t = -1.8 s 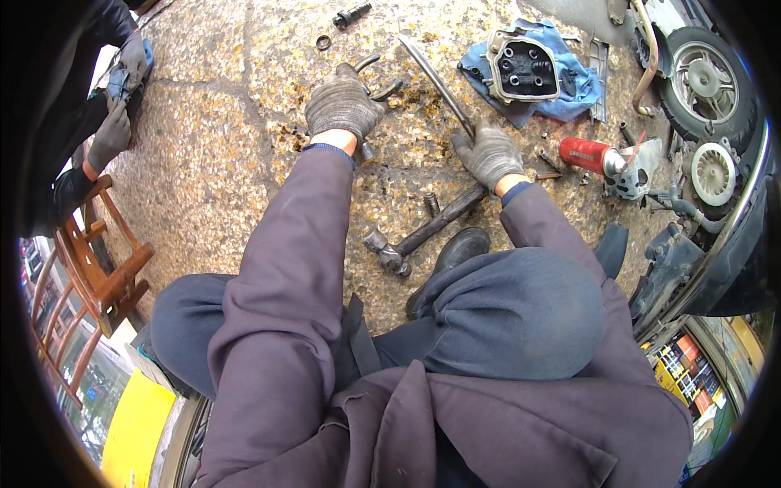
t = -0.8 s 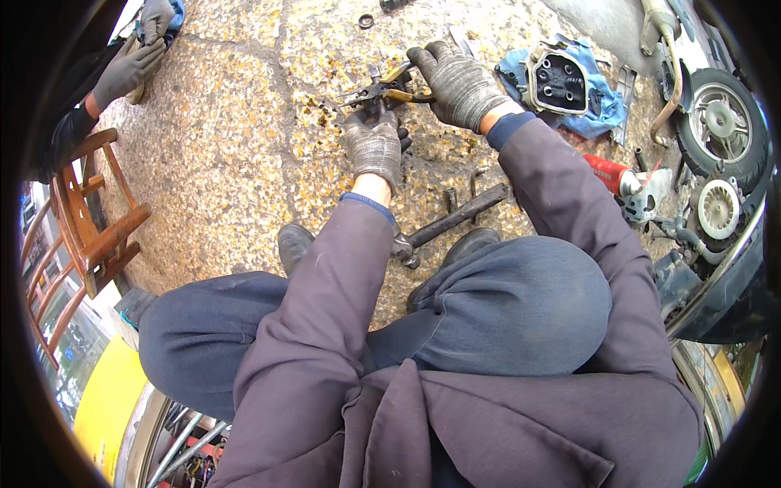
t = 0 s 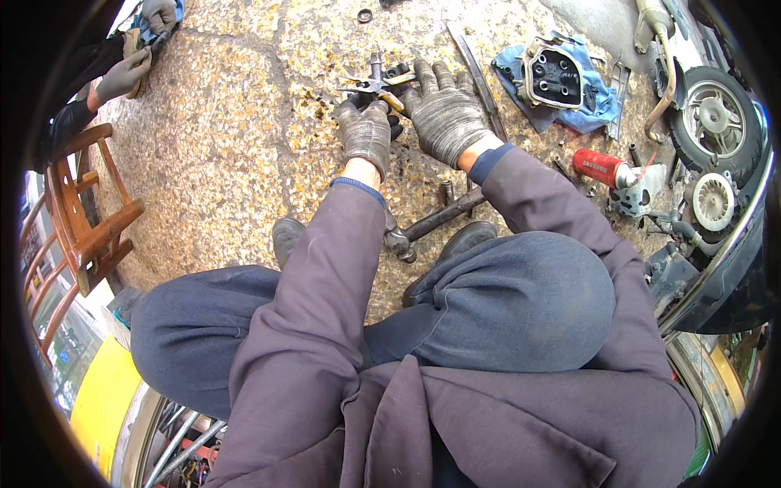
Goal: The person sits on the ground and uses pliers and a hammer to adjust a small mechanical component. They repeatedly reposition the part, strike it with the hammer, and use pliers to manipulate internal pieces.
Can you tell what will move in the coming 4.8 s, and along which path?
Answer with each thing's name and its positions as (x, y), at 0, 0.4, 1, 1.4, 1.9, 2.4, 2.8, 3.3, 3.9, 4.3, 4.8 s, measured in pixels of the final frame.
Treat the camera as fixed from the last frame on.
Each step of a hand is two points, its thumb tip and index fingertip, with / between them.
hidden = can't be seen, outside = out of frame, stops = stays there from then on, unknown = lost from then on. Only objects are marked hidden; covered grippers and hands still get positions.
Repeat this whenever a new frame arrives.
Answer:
yellow-handled pliers: (381, 87) (380, 90) (411, 60) (417, 65) (428, 68) (417, 69) (411, 70) (392, 78) (376, 81) stops
slim socket driver: (376, 68) (375, 69) (375, 73) (374, 73) (374, 75) (396, 141) stops
wide-headed socket driver: hidden hidden hidden hidden hidden hidden (378, 87) (375, 95) (366, 97) (367, 99) (368, 84)
left hand: (380, 101)/(377, 93) (379, 104)/(380, 92) (382, 102)/(373, 92) (381, 101)/(369, 91) (373, 98)/(354, 91) (376, 76)/(373, 87) (392, 99)/(374, 86) (389, 97)/(377, 98) (387, 100)/(372, 94) (389, 101)/(374, 95) (384, 98)/(331, 76)
right hand: (427, 115)/(412, 85) (411, 116)/(410, 90) (443, 101)/(434, 65) (448, 111)/(439, 72) (446, 116)/(446, 77) (439, 123)/(435, 79) (432, 121)/(428, 80) (423, 119)/(417, 81) (410, 93)/(402, 71) (417, 87)/(400, 70) (414, 88)/(387, 52)

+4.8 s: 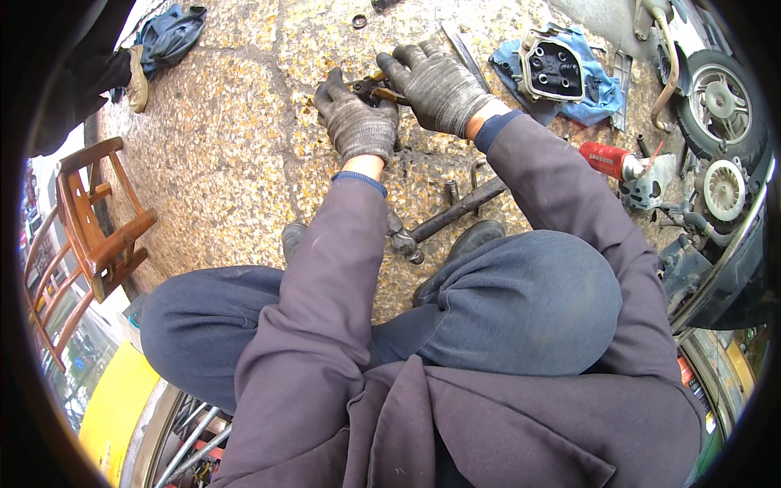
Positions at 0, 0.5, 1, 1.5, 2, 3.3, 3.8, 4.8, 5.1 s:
long flat metal bar: (464, 54) (464, 54) (464, 54) (464, 54) (483, 87) (441, 83) (443, 90) (462, 92) (504, 178)
yellow-handled pliers: (376, 88) (371, 87) (376, 89) (399, 96) (402, 81) (403, 68) (403, 67) (402, 67) (398, 80)
left hand: (384, 101)/(330, 83) (379, 98)/(370, 97) (383, 101)/(368, 99) (402, 107)/(378, 49) (393, 92)/(381, 75) (400, 91)/(374, 65) (400, 90)/(374, 65) (398, 90)/(373, 66) (395, 93)/(367, 50)
right hand: (412, 90)/(382, 56) (410, 90)/(384, 58) (421, 88)/(391, 64) (405, 91)/(386, 56) (478, 115)/(494, 80) (446, 99)/(445, 110) (442, 109)/(441, 119) (461, 118)/(476, 94) (426, 81)/(400, 45)

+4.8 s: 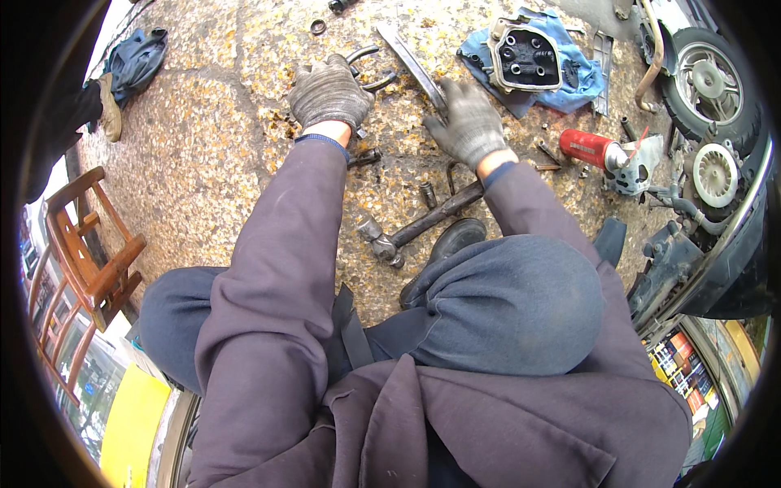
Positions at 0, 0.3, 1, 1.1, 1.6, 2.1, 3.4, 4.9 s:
long flat metal bar: (430, 90) (479, 176) stops
yellow-handled pliers: (366, 70) (362, 85) (333, 90) (334, 91) (348, 86) (391, 46) (339, 83) (368, 64)
wide-headed socket driver: hidden hidden (329, 104) (330, 105) (345, 103) (349, 102) (337, 104) (375, 127)
left hand: (363, 95)/(336, 72) (360, 99)/(327, 57) (361, 116)/(359, 112) (360, 116)/(359, 113) (373, 114)/(373, 108) (381, 115)/(381, 115) (350, 97)/(363, 100) (368, 93)/(349, 71)
right hand: (431, 117)/(446, 90) (392, 82)/(361, 47) (391, 82)/(361, 75) (389, 80)/(357, 71) (395, 96)/(380, 75) (396, 85)/(390, 71) (378, 75)/(353, 59) (409, 88)/(422, 31)

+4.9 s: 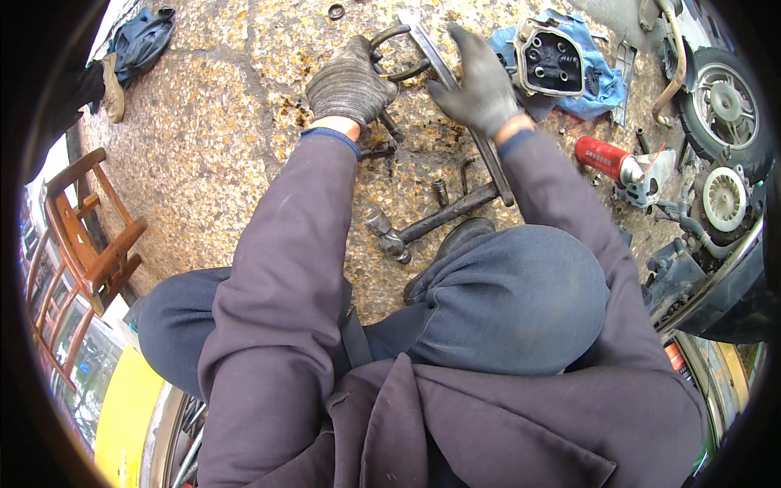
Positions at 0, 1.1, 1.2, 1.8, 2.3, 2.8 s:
long flat metal bar: (449, 83) (439, 83) (464, 66) (471, 99) (467, 42) (467, 42)
yellow-handled pliers: (388, 54) (388, 53) (391, 49) (393, 50) (373, 66) (362, 76)
wide-headed socket driver: (390, 126) (390, 126) (390, 126) (390, 126) (390, 126) (362, 101)
left hand: (386, 84)/(367, 59) (385, 80)/(359, 50) (386, 77)/(360, 48) (384, 77)/(363, 53) (375, 85)/(350, 43) (392, 94)/(389, 91)
right hand: (429, 82)/(448, 24) (453, 106)/(466, 117) (473, 96)/(468, 99) (470, 121)/(480, 131) (409, 75)/(372, 30) (403, 82)/(385, 40)

